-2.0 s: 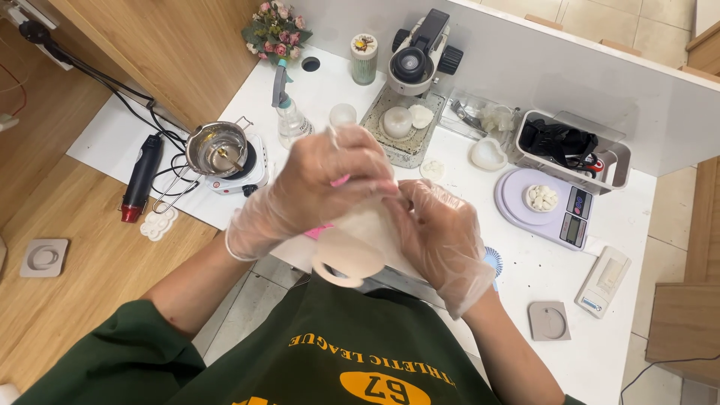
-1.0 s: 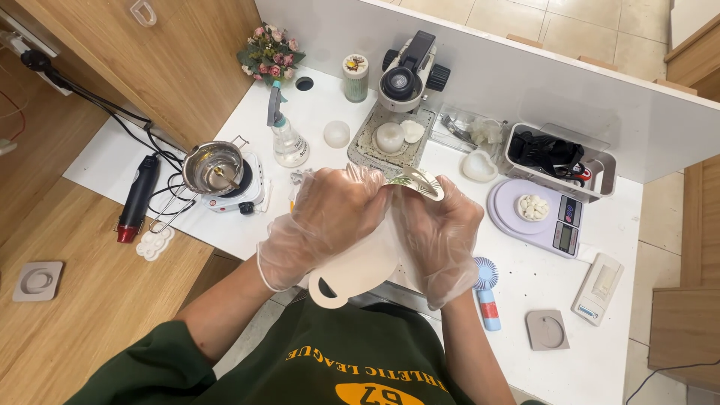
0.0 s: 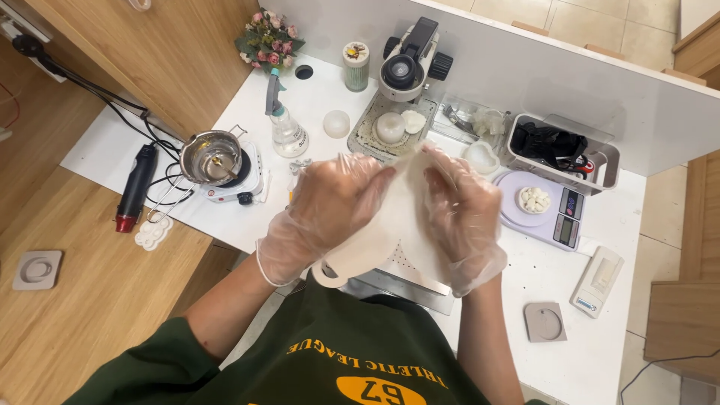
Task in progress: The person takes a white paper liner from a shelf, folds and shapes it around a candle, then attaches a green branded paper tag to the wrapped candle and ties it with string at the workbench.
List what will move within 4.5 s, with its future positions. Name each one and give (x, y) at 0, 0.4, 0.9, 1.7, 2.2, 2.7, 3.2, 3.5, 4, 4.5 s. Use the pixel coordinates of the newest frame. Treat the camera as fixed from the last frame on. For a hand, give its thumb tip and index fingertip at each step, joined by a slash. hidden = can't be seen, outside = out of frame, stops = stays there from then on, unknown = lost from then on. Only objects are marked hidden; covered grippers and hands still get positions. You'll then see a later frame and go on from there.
leaf-print petal-shaped paper gift box: (389, 223) (384, 229) (386, 236) (390, 255) (386, 252) (393, 245) (386, 236) (385, 236) (369, 221) (374, 199)
left hand: (389, 176)/(373, 180) (384, 165)/(387, 153) (369, 187)/(399, 126) (383, 177)/(391, 174) (389, 181)/(393, 172) (395, 187)/(403, 175) (392, 165)/(391, 152) (389, 164)/(389, 156) (367, 133)/(362, 132) (309, 113)/(313, 118)
right hand: (433, 171)/(433, 151) (424, 174)/(425, 165) (418, 177)/(422, 172) (403, 201)/(410, 202) (397, 208)/(408, 201) (425, 194)/(425, 183) (413, 184)/(414, 175) (416, 178)/(414, 174) (404, 182)/(412, 169) (429, 188)/(426, 164)

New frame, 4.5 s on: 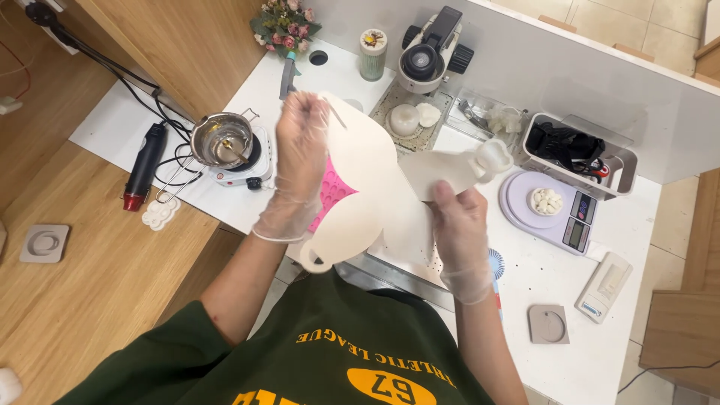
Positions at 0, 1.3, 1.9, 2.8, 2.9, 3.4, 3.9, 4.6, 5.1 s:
leaf-print petal-shaped paper gift box: (382, 191) (388, 219) (396, 239) (395, 235) (392, 236) (380, 258) (380, 266) (390, 256) (387, 263)
left hand: (321, 98)/(324, 104) (372, 172)/(381, 118) (371, 197)/(410, 147) (377, 193)/(421, 145) (385, 183)/(406, 133) (400, 183)/(403, 176) (411, 192)/(409, 186) (408, 169)/(407, 167) (412, 181)/(411, 173)
right hand: (440, 184)/(438, 158) (409, 169)/(412, 173) (417, 189)/(424, 195) (422, 180)/(422, 174) (423, 182)/(424, 174) (419, 199)/(418, 184) (427, 209)/(425, 199) (420, 208)/(422, 198) (421, 205)/(420, 204)

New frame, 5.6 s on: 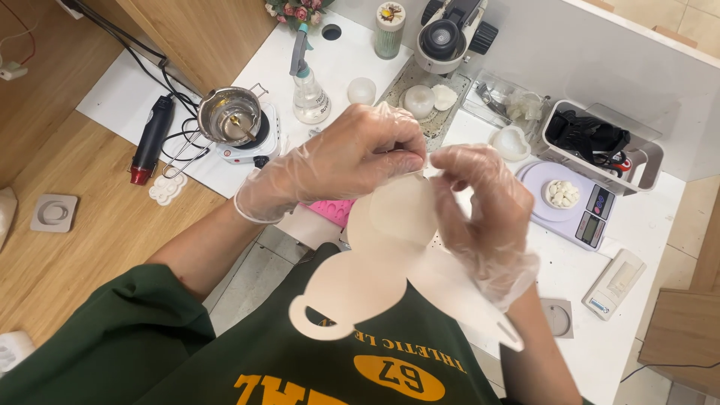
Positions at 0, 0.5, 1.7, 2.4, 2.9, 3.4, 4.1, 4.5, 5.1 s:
leaf-print petal-shaped paper gift box: (396, 254) (396, 269) (397, 250) (401, 249) (399, 243) (394, 245) (408, 143) (375, 134) (422, 158)
left hand: (417, 164)/(416, 157) (428, 184)/(425, 175) (424, 165)/(422, 157) (410, 153)/(410, 151) (424, 161)/(419, 162) (427, 154)/(423, 160) (408, 208)/(376, 89) (378, 162)/(363, 102) (368, 170)/(380, 137)
right hand: (434, 176)/(437, 172) (443, 191)/(442, 184) (437, 173)/(437, 178) (435, 167)/(437, 159) (433, 180)/(436, 166) (442, 184)/(446, 180) (425, 141)/(425, 133) (381, 182)/(390, 158) (440, 173)/(426, 144)

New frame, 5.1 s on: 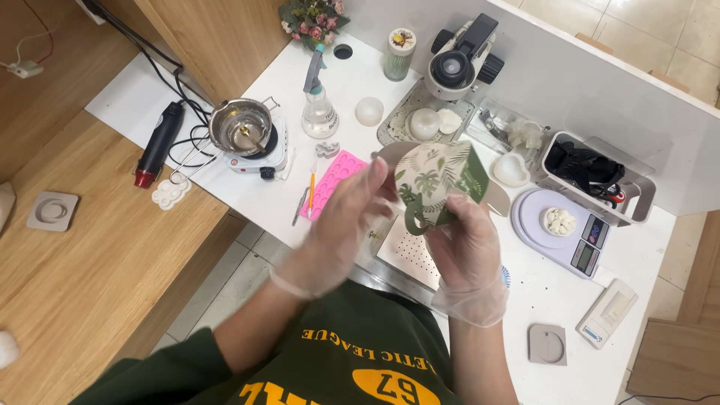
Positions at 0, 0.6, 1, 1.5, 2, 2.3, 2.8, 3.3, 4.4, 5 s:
leaf-print petal-shaped paper gift box: (436, 180) (437, 185) (433, 174) (446, 169) (448, 157) (444, 159) (444, 141) (437, 144) (374, 123) (368, 132)
left hand: (388, 189)/(397, 158) (406, 175)/(428, 167) (389, 158)/(417, 151) (406, 181)/(419, 182) (406, 186)/(418, 192) (402, 182)/(414, 186) (405, 177)/(417, 183) (397, 175)/(412, 178) (388, 168)/(387, 170) (392, 179)/(384, 174)
right hand: (453, 196)/(440, 168) (443, 193)/(428, 175) (442, 192)/(427, 205) (440, 194)/(425, 200) (439, 190)/(426, 193) (434, 195)/(418, 209) (429, 186)/(413, 183) (413, 191)/(403, 183) (412, 196)/(416, 201) (415, 177)/(413, 194)

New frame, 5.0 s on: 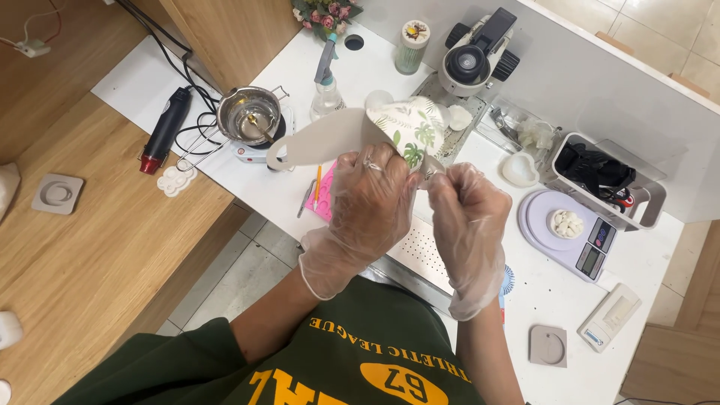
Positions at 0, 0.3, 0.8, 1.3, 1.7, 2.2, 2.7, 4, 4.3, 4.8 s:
leaf-print petal-shaped paper gift box: (394, 129) (412, 126) (432, 137) (460, 158) (464, 156) (474, 171) (476, 173) (452, 152) (502, 157) (462, 183)
left hand: (417, 179)/(408, 174) (424, 181)/(417, 177) (425, 164)/(430, 158) (401, 151)/(429, 156) (418, 160)/(441, 163) (443, 163)/(464, 161) (452, 172)/(474, 158) (379, 146)/(411, 148) (360, 123)/(383, 133) (388, 108)/(404, 112)
right hand: (441, 178)/(438, 195) (453, 177)/(444, 195) (431, 190)/(436, 202) (447, 191)/(435, 183) (466, 192)/(450, 179) (492, 198)/(469, 169) (473, 193)/(460, 168) (515, 182)/(492, 189) (552, 196)/(535, 214) (504, 211)/(486, 209)

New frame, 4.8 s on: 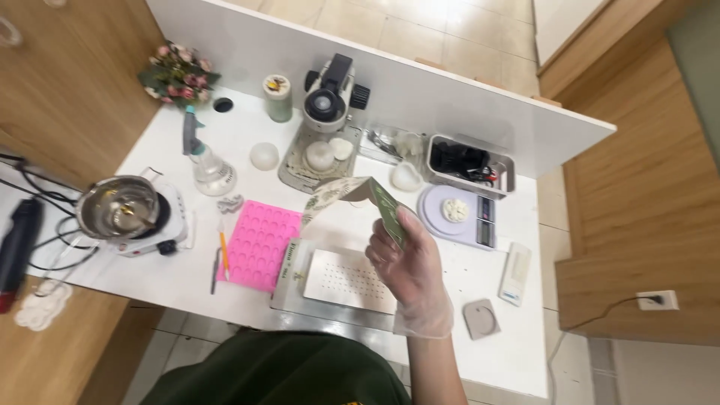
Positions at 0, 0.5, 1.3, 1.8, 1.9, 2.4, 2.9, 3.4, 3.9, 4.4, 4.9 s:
leaf-print petal-shaped paper gift box: (362, 197) (373, 180) (395, 188) (391, 181) (382, 172) (376, 182) (390, 184) (383, 185) (376, 183) (335, 185) (300, 189)
left hand: (276, 149)/(293, 148) (229, 166)/(240, 159) (211, 198)/(214, 182) (210, 199)/(208, 178) (207, 200)/(205, 178) (198, 222)/(190, 196) (199, 236)/(184, 208) (222, 225)/(209, 193) (278, 219)/(264, 164) (285, 234)/(279, 174) (257, 176)/(252, 191)
right hand: (402, 211)/(388, 213) (421, 199)/(400, 194) (436, 203)/(420, 201) (431, 205)/(411, 198) (427, 205)/(410, 201) (421, 207)/(409, 206) (429, 209)/(414, 204) (426, 207)/(407, 198) (419, 203)/(403, 204) (389, 196)/(389, 218) (361, 198)/(352, 201)

